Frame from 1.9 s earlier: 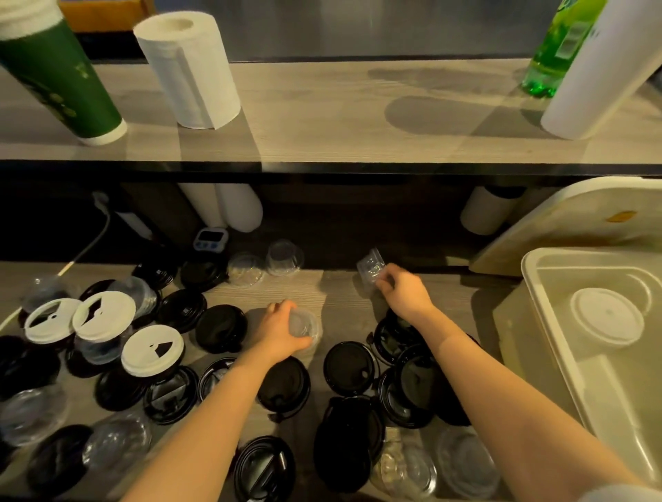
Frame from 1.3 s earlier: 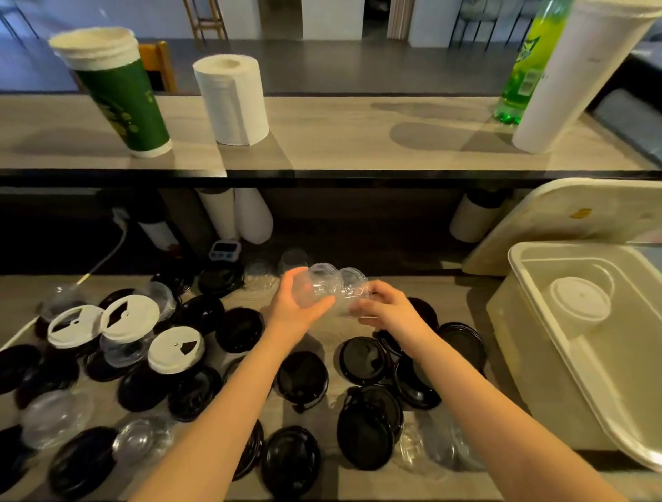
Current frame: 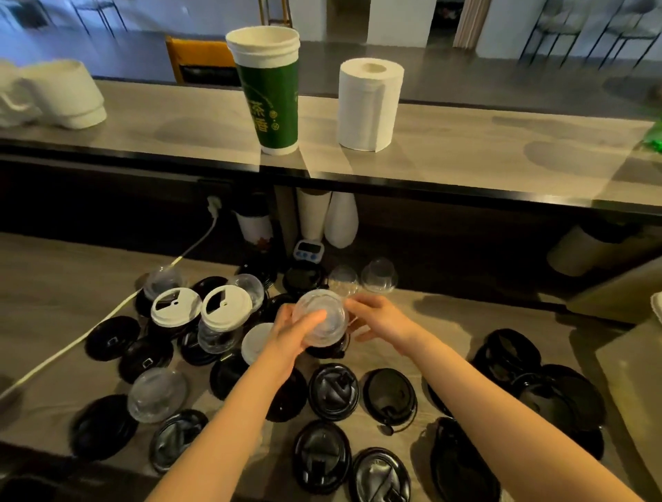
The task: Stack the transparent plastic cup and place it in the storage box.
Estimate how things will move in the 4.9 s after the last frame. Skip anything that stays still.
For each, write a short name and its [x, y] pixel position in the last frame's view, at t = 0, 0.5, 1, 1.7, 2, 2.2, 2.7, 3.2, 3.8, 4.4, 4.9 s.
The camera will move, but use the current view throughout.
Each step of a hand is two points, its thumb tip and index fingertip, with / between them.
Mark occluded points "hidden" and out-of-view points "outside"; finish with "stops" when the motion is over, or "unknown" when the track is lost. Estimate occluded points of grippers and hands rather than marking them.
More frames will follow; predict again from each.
transparent plastic cup stack: [321, 317] [296, 295] [314, 302] [342, 309] [344, 307] [333, 297] [327, 292] [332, 309] [375, 332] [361, 334] [308, 321]
transparent plastic cup: [343, 281] [338, 282] [371, 292] [352, 300] hidden hidden hidden hidden hidden hidden hidden
transparent plastic cup: [380, 275] [380, 275] [380, 275] [380, 275] [380, 275] [380, 275] [373, 284] [393, 290] [394, 330] hidden hidden
left hand: [329, 311]/[313, 305] [302, 277]/[286, 283] [297, 287]/[315, 287] [329, 290]/[345, 292] [327, 292]/[338, 289] [319, 285]/[328, 281] [313, 280]/[322, 274] [320, 295]/[321, 294] [355, 297]/[376, 309] [355, 319]/[352, 311] [296, 312]/[295, 307]
right hand: [343, 302]/[339, 306] [343, 295]/[338, 267] [355, 297]/[371, 274] [340, 319]/[350, 277] [360, 304]/[362, 283] [381, 294]/[384, 269] [370, 292]/[370, 270] [383, 294]/[397, 269] [379, 341]/[392, 294] [372, 360]/[381, 296] [370, 352]/[379, 313]

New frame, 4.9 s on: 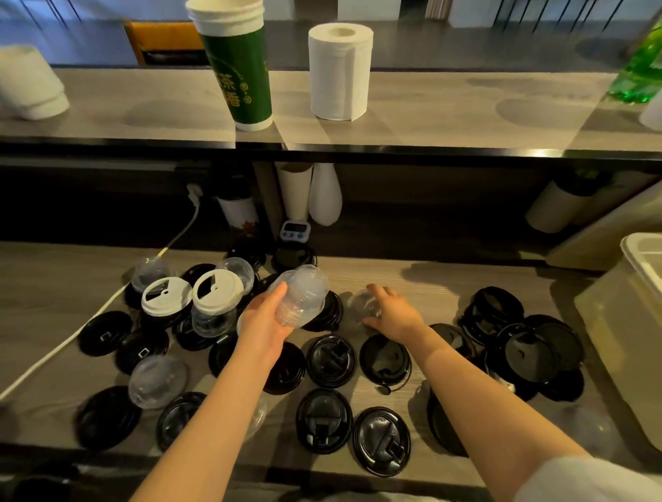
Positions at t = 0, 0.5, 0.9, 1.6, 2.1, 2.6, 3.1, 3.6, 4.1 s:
transparent plastic cup stack: [300, 295] [349, 282] [410, 275] outside outside outside outside [661, 335] [655, 336]
transparent plastic cup: [365, 306] [389, 276] hidden hidden hidden hidden hidden hidden hidden
left hand: [287, 287]/[286, 283] [335, 278]/[337, 270] [417, 285]/[392, 262] [661, 284]/[601, 255] outside outside outside stops
right hand: [363, 321]/[369, 284] [373, 291]/[385, 257] [416, 306]/[440, 260] outside outside outside outside [642, 351]/[655, 312] [652, 345]/[655, 316]

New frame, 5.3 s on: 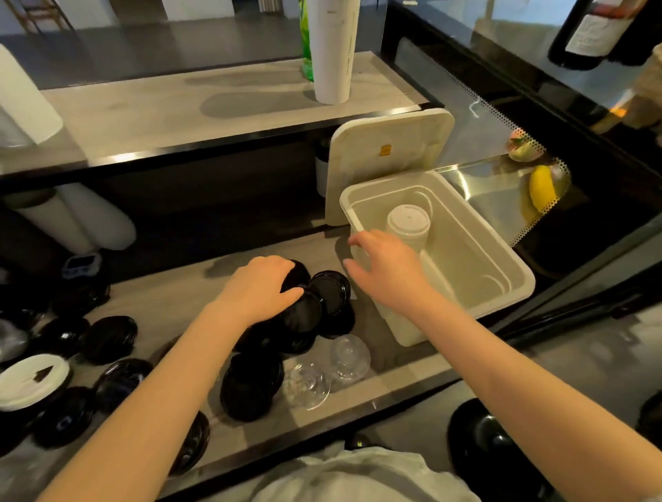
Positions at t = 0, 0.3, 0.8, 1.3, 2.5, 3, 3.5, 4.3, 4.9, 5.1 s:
transparent plastic cup: [306, 384] [306, 384] [312, 381] [288, 345] [306, 319] hidden hidden hidden hidden hidden
transparent plastic cup: [350, 358] [350, 358] [348, 353] [343, 338] [315, 313] [288, 317] [176, 357] [78, 390] [72, 398] [47, 393]
transparent plastic cup: hidden hidden hidden hidden hidden [3, 481] [3, 481] outside outside outside
left hand: [302, 287]/[295, 263] [308, 362]/[298, 323] [319, 394]/[303, 360] [300, 358]/[283, 323] [294, 296]/[314, 294] [269, 299]/[275, 302] [152, 350]/[157, 352] outside/[9, 448] outside outside
right hand: [345, 255]/[348, 235] [326, 327]/[325, 299] [337, 368]/[355, 339] [330, 349]/[346, 319] [310, 339]/[308, 284] [280, 343]/[273, 293] [172, 396]/[161, 329] [46, 433]/[60, 369] [27, 445]/[62, 373] [2, 448]/[26, 366]

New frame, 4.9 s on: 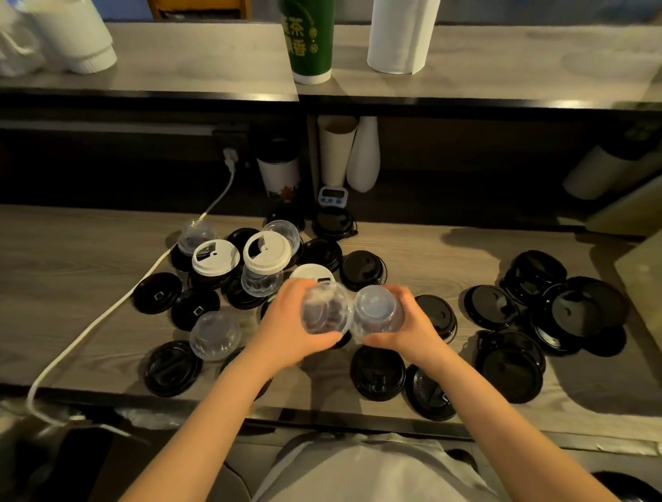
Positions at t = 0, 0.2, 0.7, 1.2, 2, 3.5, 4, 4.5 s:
transparent plastic cup: [375, 313] [376, 302] [374, 305] [356, 311] [312, 293] [177, 264] [196, 262] [295, 271]
transparent plastic cup: [327, 308] [347, 298] [370, 304] hidden hidden hidden hidden hidden
transparent plastic cup: [215, 335] [215, 335] [215, 335] [215, 335] [215, 335] [213, 334] [246, 301] [319, 253]
left hand: [340, 329]/[321, 278] [362, 323]/[346, 270] [380, 330]/[371, 269] [351, 298]/[354, 293] [308, 277]/[319, 273] [163, 263]/[164, 258] [178, 264]/[180, 260] [278, 266]/[290, 255]
right hand: [361, 340]/[377, 288] [361, 336]/[372, 273] [391, 290]/[370, 276] [366, 300]/[361, 282] [329, 267]/[320, 262] [203, 351]/[207, 295] [233, 310]/[240, 278] [304, 267]/[315, 233]

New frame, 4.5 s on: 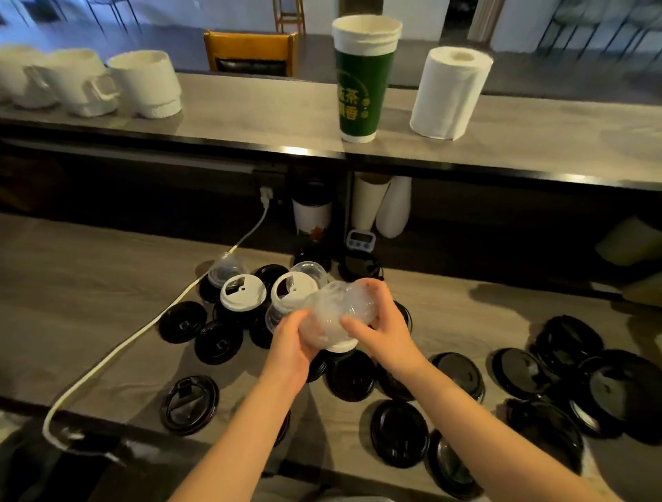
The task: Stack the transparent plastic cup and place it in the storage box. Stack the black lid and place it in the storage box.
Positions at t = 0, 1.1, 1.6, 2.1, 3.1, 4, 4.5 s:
transparent plastic cup: [325, 318] outside outside outside outside outside outside
left hand: [310, 312]/[321, 300] outside outside outside outside outside [605, 373]/[575, 333]
right hand: [340, 320]/[351, 285] outside outside outside outside outside outside

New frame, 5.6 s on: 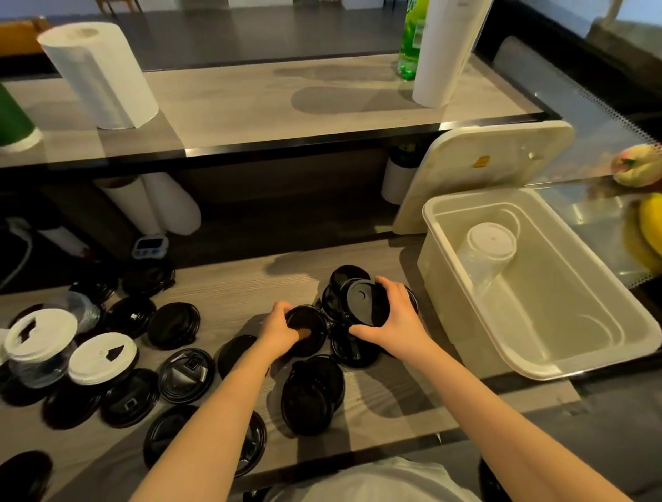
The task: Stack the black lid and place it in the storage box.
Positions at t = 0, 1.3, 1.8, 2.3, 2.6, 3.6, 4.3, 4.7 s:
black cup lid: [304, 330] [235, 357] [245, 358] [265, 356] [264, 354] [272, 358] [235, 352] [211, 359]
black cup lid: [365, 302] [236, 350] [246, 352] hidden hidden hidden hidden hidden
black cup lid: [307, 405] [307, 396] [309, 368] [276, 353] [279, 351] [292, 353] [245, 347] [219, 355]
left hand: [308, 331]/[292, 310] [232, 358]/[205, 345] [240, 357]/[216, 341] [243, 343]/[256, 335] [241, 339]/[265, 331] [257, 343]/[277, 333] [226, 350]/[232, 338] [208, 355]/[204, 347]
right hand: [347, 326]/[374, 274] [300, 417]/[312, 360] [312, 360]/[318, 344] [276, 336]/[278, 322] [272, 335]/[268, 317] [291, 328]/[286, 319] [313, 318]/[302, 310] [296, 397]/[306, 338]

